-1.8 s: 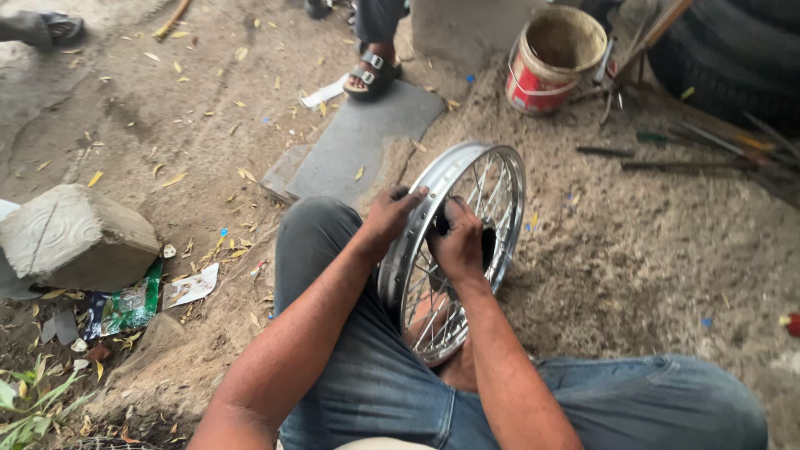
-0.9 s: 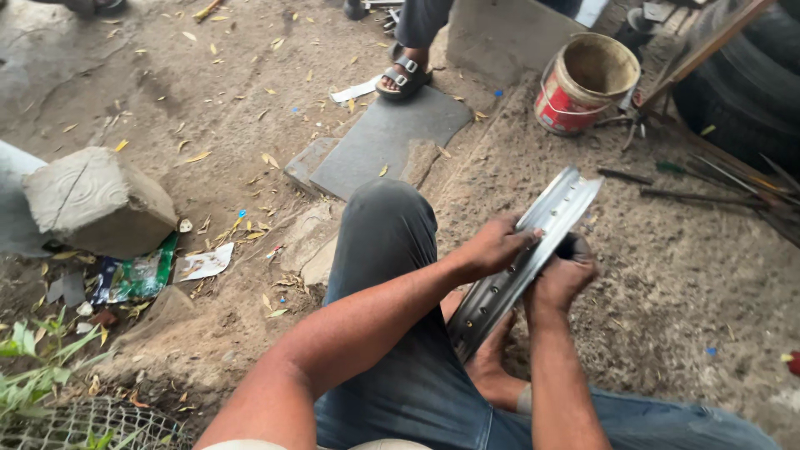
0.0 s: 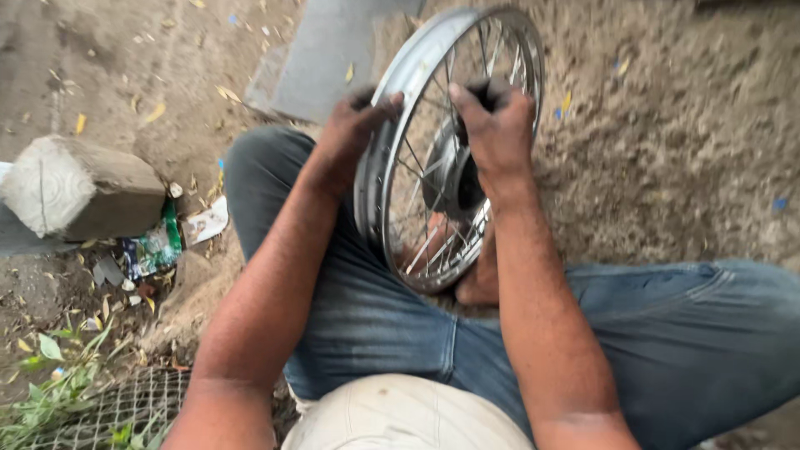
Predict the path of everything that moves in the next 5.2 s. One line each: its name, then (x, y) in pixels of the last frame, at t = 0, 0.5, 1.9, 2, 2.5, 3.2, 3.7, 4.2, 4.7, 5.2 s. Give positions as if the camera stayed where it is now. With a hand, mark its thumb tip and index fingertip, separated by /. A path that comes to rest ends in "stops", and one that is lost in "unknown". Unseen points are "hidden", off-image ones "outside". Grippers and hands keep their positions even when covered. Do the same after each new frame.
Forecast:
chrome spoked wheel rim: (450, 153) (455, 152) (471, 161) (466, 160) (433, 167) (435, 159) (425, 186) (426, 175) (411, 177) (421, 168)
left hand: (397, 100)/(399, 109) (390, 94)/(395, 99) (476, 152)/(466, 112) (468, 152)/(469, 131) (259, 69)/(255, 36) (406, 96)/(401, 57) (327, 110)/(285, 54) outside (409, 109)/(342, 42) (378, 90)/(377, 90)
right hand: (457, 90)/(459, 100) (420, 128)/(421, 116) (479, 118)/(478, 96) (479, 114)/(477, 102) (431, 114)/(438, 102) (441, 102)/(441, 95) (418, 114)/(421, 109) (418, 122)/(414, 119) (422, 115)/(422, 113) (391, 126)/(385, 112)

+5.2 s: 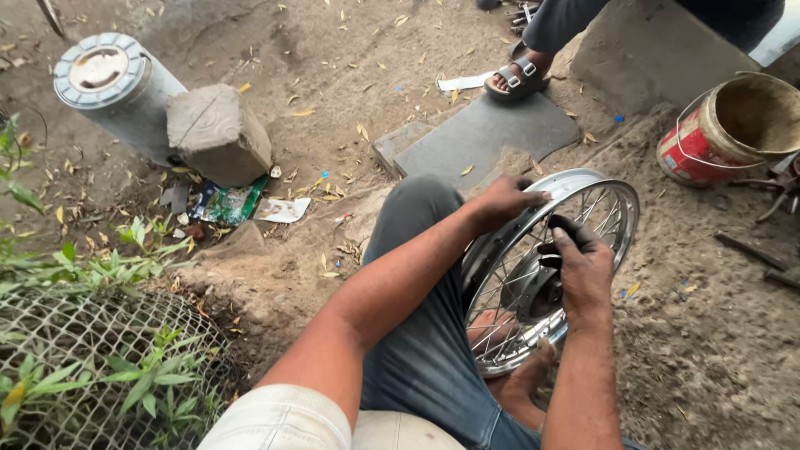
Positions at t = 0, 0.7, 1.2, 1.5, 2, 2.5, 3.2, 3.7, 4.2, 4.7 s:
chrome spoked wheel rim: (548, 273) (552, 267) (554, 272) (554, 272) (557, 271) (584, 288) (576, 275) (600, 273) (598, 274) (579, 271)
left hand: (548, 199)/(538, 196) (552, 198)/(548, 195) (564, 207)/(554, 195) (565, 211)/(559, 200) (593, 222)/(608, 210) (622, 259)/(631, 242) (567, 210)/(569, 200) (603, 205)/(606, 199) (614, 225)/(614, 197) (600, 220)/(593, 211)
right hand: (558, 231)/(556, 219) (539, 227)/(544, 217) (552, 210)/(549, 214) (550, 212)/(549, 213) (563, 266)/(584, 244) (646, 270)/(634, 258) (630, 252)/(630, 246) (620, 239)/(622, 235) (607, 217)/(612, 218) (618, 239)/(629, 235)

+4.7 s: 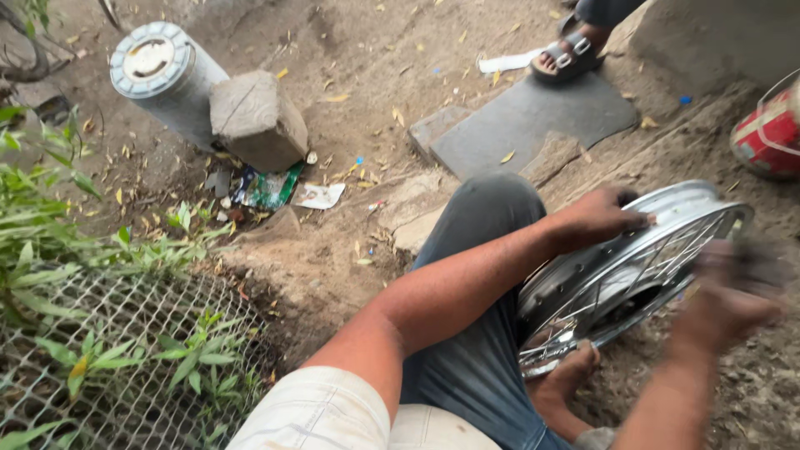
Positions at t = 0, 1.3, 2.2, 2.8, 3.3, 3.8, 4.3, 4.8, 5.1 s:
chrome spoked wheel rim: (629, 275) (638, 273) (639, 286) (646, 288) (646, 280) (641, 278) (631, 278) (644, 268) (624, 276)
left hand: (657, 221)/(648, 210) (665, 219)/(644, 209) (697, 254)/(705, 233) (690, 253)/(688, 240) (681, 239)/(679, 231) (694, 252)/(692, 238) (684, 252)/(689, 250) (687, 235)/(687, 220) (650, 212)/(641, 206)
right hand: (679, 243)/(692, 240) (634, 236)/(630, 248) (638, 271)/(643, 264) (678, 252)/(685, 246) (674, 242)/(674, 238) (673, 241)/(677, 237) (650, 253)/(657, 240) (678, 249)/(697, 245) (625, 235)/(636, 226)

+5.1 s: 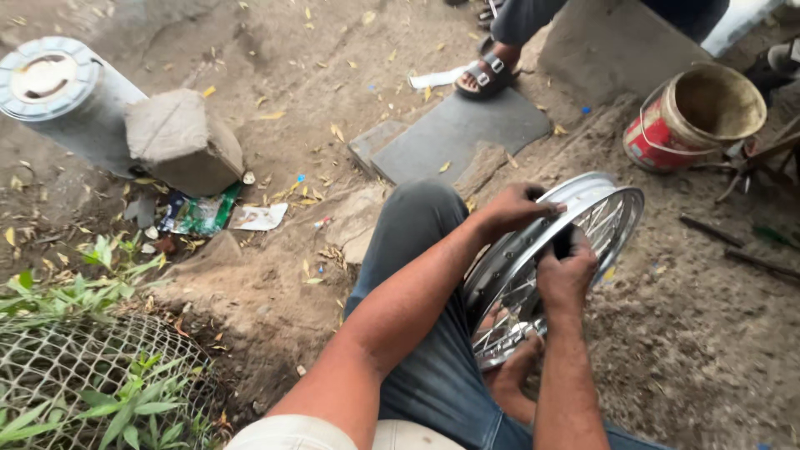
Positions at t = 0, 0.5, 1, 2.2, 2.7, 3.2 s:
chrome spoked wheel rim: (552, 269) (565, 264) (569, 268) (575, 258) (585, 266) (595, 274)
left hand: (568, 210)/(561, 205) (579, 211)/(569, 202) (590, 218)/(582, 212) (552, 180)/(553, 174) unknown
right hand: (549, 231)/(557, 223) (563, 225)/(566, 224) (569, 240)/(579, 228) (622, 237)/(617, 242) unknown

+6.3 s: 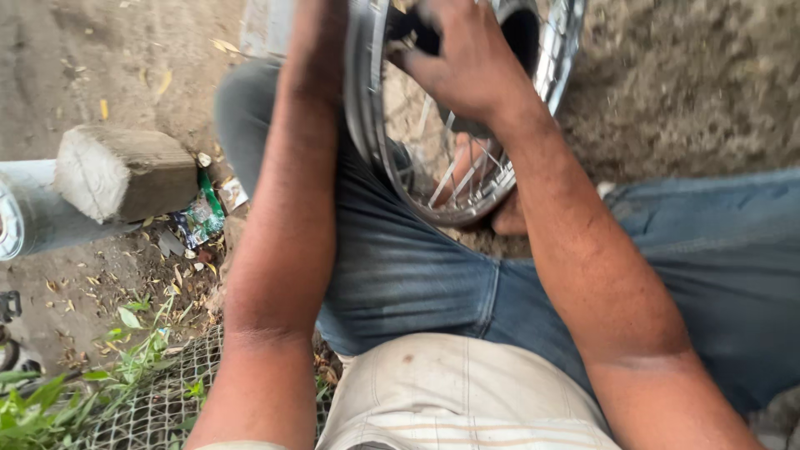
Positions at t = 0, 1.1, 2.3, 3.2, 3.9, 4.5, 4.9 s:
chrome spoked wheel rim: (465, 75) (495, 58) (447, 106) (455, 84) (423, 117) (467, 73) (482, 74)
right hand: (403, 51)/(415, 29) outside (424, 23)/(430, 12) (417, 59)/(431, 31) (411, 40)/(414, 17) (427, 5)/outside outside

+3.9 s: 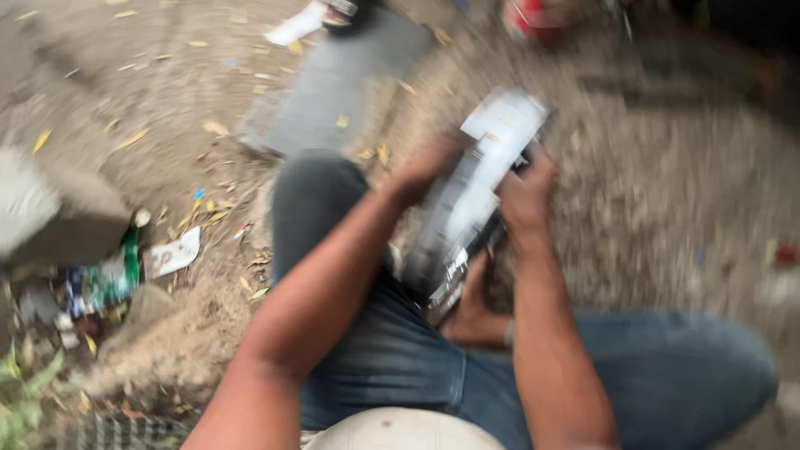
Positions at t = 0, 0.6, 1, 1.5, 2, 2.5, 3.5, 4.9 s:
chrome spoked wheel rim: (478, 206) (527, 188) (534, 193) (531, 194) (524, 193) (521, 192) (497, 188) (524, 202)
left hand: (472, 139)/(484, 141) (495, 110)/(506, 108) (505, 116)/(507, 125) (496, 111)/(500, 124) (485, 115)/(494, 122) (472, 109)/(479, 115) (513, 131)/(502, 102) (498, 121)/(499, 133)
right hand: (495, 153)/(500, 141) (516, 138)/(526, 127) (519, 136)/(532, 131) (494, 144)/(498, 141) (477, 163)/(485, 169) (481, 174)/(476, 176) (519, 180)/(506, 174) (529, 154)/(530, 153)

